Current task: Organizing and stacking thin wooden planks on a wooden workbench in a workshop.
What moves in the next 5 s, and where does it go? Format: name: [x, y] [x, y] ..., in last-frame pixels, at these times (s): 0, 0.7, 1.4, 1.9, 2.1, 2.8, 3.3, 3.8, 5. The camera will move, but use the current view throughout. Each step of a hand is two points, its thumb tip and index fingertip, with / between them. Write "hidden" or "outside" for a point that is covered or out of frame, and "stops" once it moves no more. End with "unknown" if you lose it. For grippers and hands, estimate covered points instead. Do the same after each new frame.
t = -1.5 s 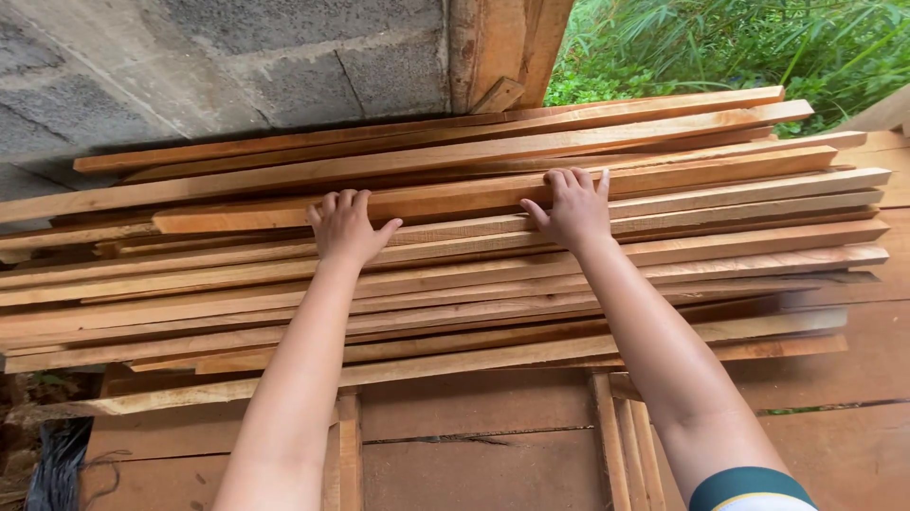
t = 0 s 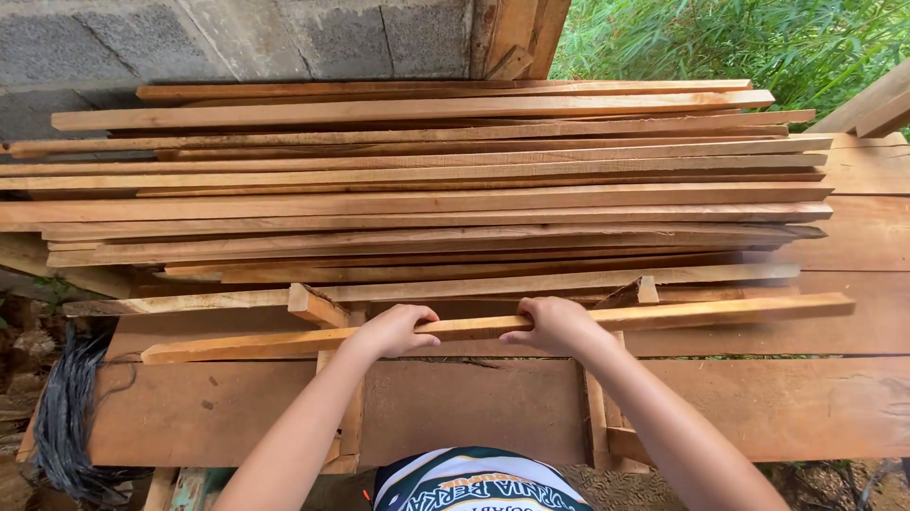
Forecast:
short golden wooden plank: [498, 326] [469, 329] [468, 360] [468, 399] [472, 417] [470, 414] [466, 408] [465, 410] [464, 419]
left hand: [437, 347]/[436, 325] [431, 341]/[436, 320] [426, 380]/[417, 359] [425, 419]/[416, 397] [424, 428]/[415, 410] [417, 428]/[408, 414] [422, 427]/[411, 402] [418, 425]/[410, 405] [415, 162]/[395, 147]
right hand: [503, 342]/[525, 322] [498, 342]/[500, 319] [499, 366]/[496, 352] [503, 410]/[499, 392] [507, 427]/[504, 409] [502, 427]/[514, 406] [497, 422]/[507, 402] [496, 421]/[504, 404] [517, 161]/[529, 137]

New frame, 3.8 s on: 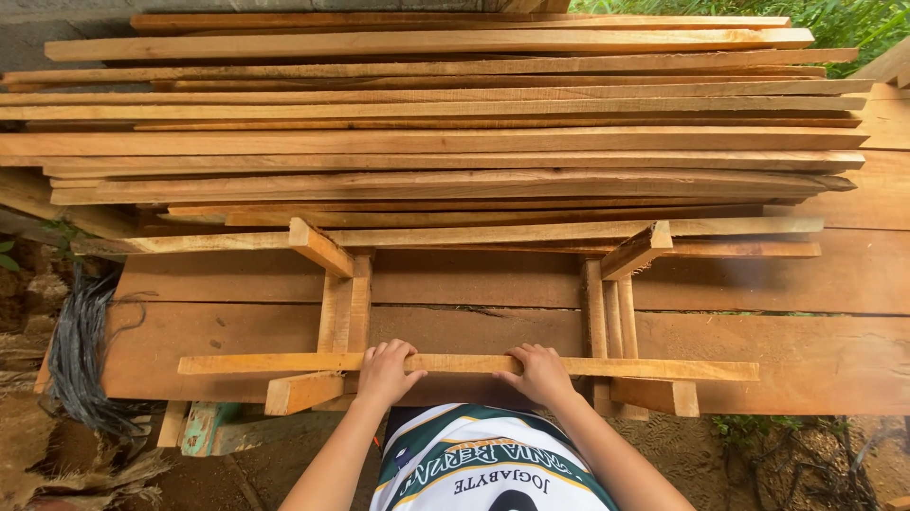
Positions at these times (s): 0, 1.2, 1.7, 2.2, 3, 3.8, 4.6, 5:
medium pale yellow wooden plank: [493, 122] [493, 122] [493, 122] [493, 122] [493, 122] [493, 122] [472, 146] [488, 196]
long pale wooden plank: [434, 94] [434, 94] [466, 98] [468, 105] [458, 184] [446, 210] stops
long yellowish wooden plank: [434, 108] [434, 108] [466, 110] [468, 118] [457, 196] [446, 231] stops
left hand: [421, 375]/[413, 356] [424, 105]/[402, 89] [427, 118]/[401, 99] [420, 120]/[402, 111] [423, 198]/[402, 178] [417, 158]/[398, 133] [387, 165]/[382, 134] [446, 205]/[434, 189]
right hand: [499, 373]/[508, 358] [531, 105]/[546, 81] [522, 116]/[551, 93] [524, 129]/[546, 98] [510, 208]/[531, 173] [519, 161]/[537, 130] [548, 168]/[556, 133] [557, 215]/[561, 185]

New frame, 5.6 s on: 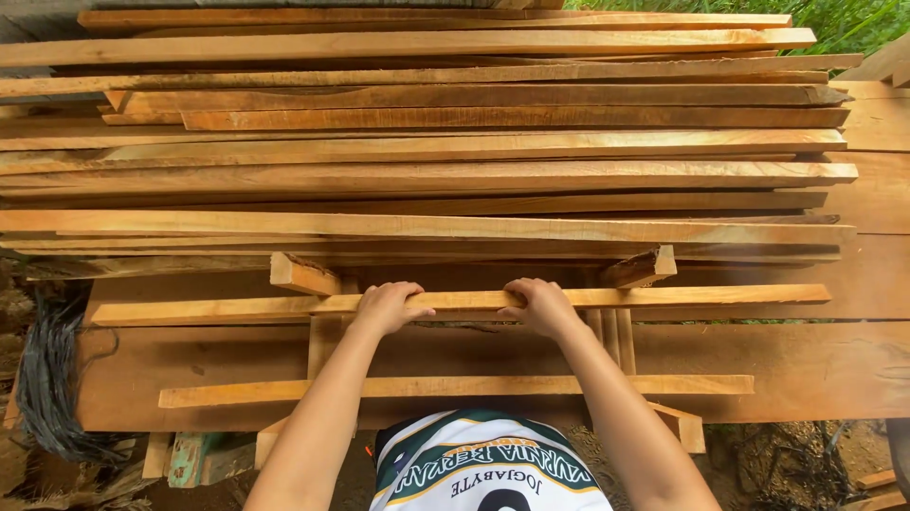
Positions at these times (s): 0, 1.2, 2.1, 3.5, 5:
medium pale yellow wooden plank: [462, 301] [460, 357] [467, 363] [461, 356] [456, 352]
left hand: [432, 312]/[422, 296] [433, 382]/[415, 347] [434, 384]/[411, 354] [429, 377]/[408, 349] [428, 385]/[411, 342]
right hand: [504, 315]/[507, 291] [487, 364]/[495, 346] [490, 374]/[502, 354] [471, 370]/[488, 347] [471, 383]/[481, 341]

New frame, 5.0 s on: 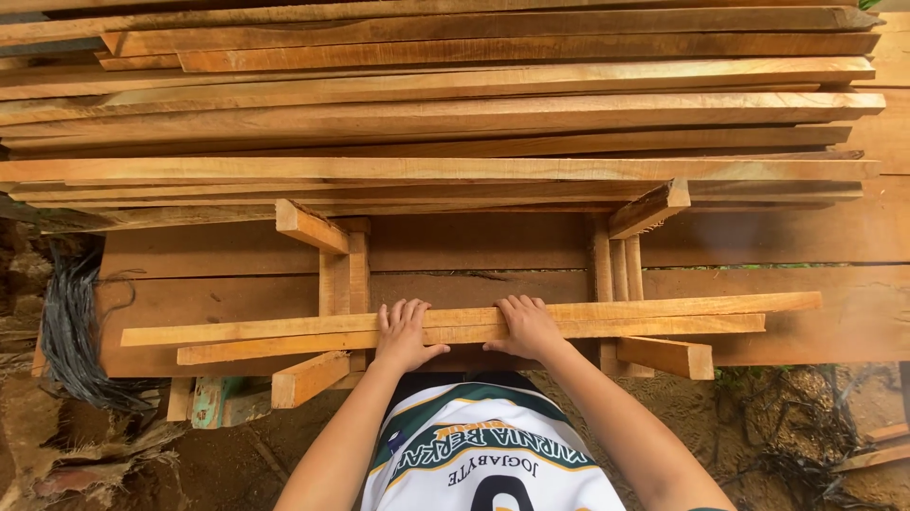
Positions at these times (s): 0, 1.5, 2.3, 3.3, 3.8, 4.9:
dark brown plank with pointed end: [486, 27] [486, 27] [486, 27] [479, 112] [483, 246] [489, 287]
left hand: [444, 349]/[427, 308] [420, 350]/[419, 309] [440, 76]/[428, 52] [411, 123]/[391, 98] [423, 255]/[420, 249] [429, 298]/[417, 278]
right hand: [487, 348]/[497, 307] [488, 350]/[499, 314] [501, 79]/[528, 19] [541, 127]/[553, 99] [530, 245]/[551, 243] [498, 298]/[513, 277]

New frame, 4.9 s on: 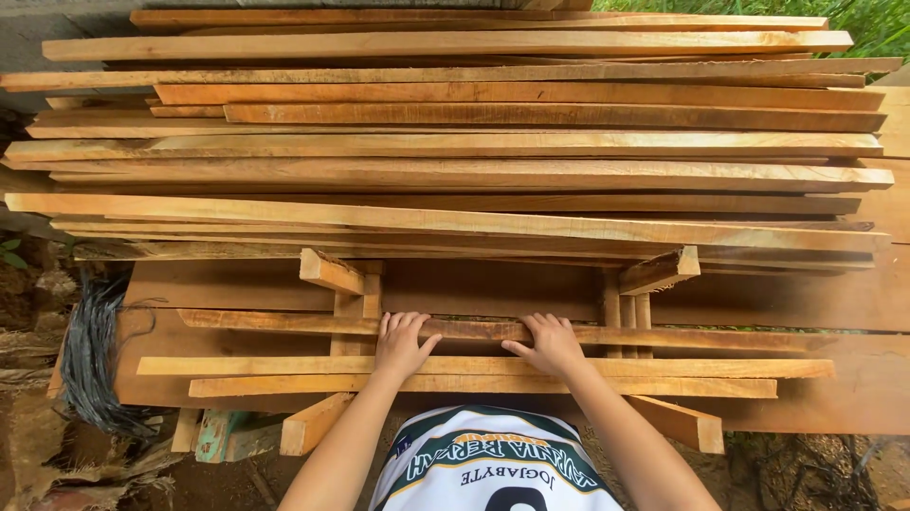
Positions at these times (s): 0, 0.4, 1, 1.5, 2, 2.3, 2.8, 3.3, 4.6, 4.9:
short golden wooden plank: [483, 385] [483, 385] [483, 385] [483, 385] [483, 385] [483, 385] [481, 381] [481, 355] [490, 336] [490, 336]
medium pale yellow wooden plank: [485, 365] [485, 365] [485, 365] [485, 365] [485, 365] [485, 365] [482, 362] [483, 338] [493, 318] [493, 318]
dark brown plank with pointed end: [498, 332] [497, 354] [502, 345] [495, 351] [497, 352] [498, 350] [496, 347] [498, 320] [504, 301] [504, 301]
orange-brown saw-marked plank: [550, 115] [550, 115] [550, 115] [550, 115] [550, 115] [550, 115] [550, 115] [550, 115] [544, 122] [542, 152]
left hand: [438, 339]/[428, 318] [443, 379]/[425, 343] [448, 378]/[423, 327] [445, 377]/[421, 339] [448, 378]/[426, 339] [448, 413]/[425, 340] [429, 397]/[423, 335] [428, 365]/[426, 309] [447, 134]/[434, 107] [430, 165]/[426, 136]
right hand: [506, 344]/[522, 323] [503, 366]/[518, 346] [505, 353]/[517, 342] [502, 359]/[511, 341] [501, 353]/[510, 341] [487, 387]/[509, 340] [500, 402]/[500, 332] [505, 370]/[503, 308] [562, 132]/[586, 110] [567, 164]/[580, 132]

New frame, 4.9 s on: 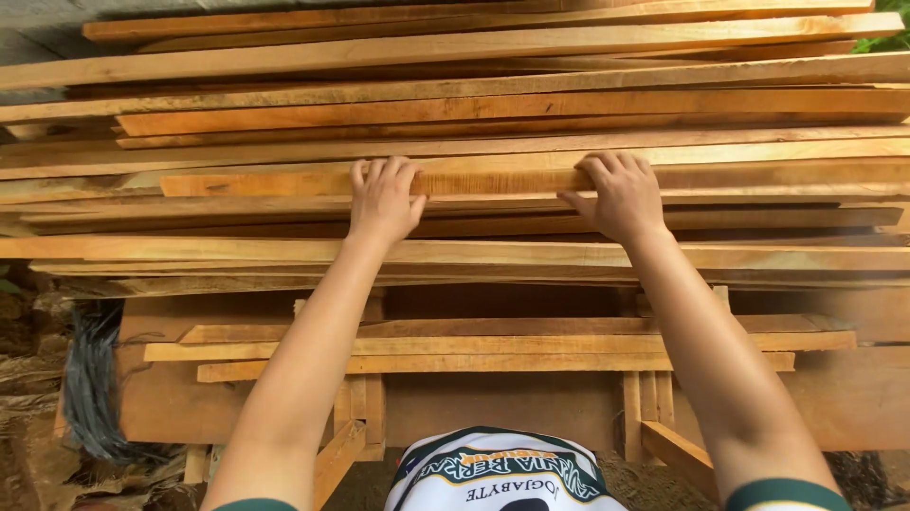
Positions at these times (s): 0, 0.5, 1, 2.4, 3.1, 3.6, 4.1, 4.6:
short golden wooden plank: [496, 363] [496, 363] [496, 363] [496, 363] [496, 363] [496, 363] [482, 370] [488, 392]
medium pale yellow wooden plank: [499, 345] [499, 345] [499, 345] [499, 345] [499, 345] [499, 345] [484, 353] [490, 375]
orange-brown saw-marked plank: [540, 180] [516, 313] [482, 420] [491, 415] stops
left hand: [422, 200]/[417, 170] [473, 338]/[463, 298] [478, 445]/[455, 427] [453, 425]/[444, 405] [460, 411]/[431, 367] [466, 420]/[433, 371] [448, 379]/[428, 343] [440, 380]/[430, 359]
right hand: [567, 196]/[580, 165] [521, 341]/[532, 315] [512, 448]/[539, 429] [511, 433]/[523, 412] [517, 403]/[544, 359] [515, 417]/[542, 371] [519, 379]/[540, 342] [532, 387]/[543, 367]

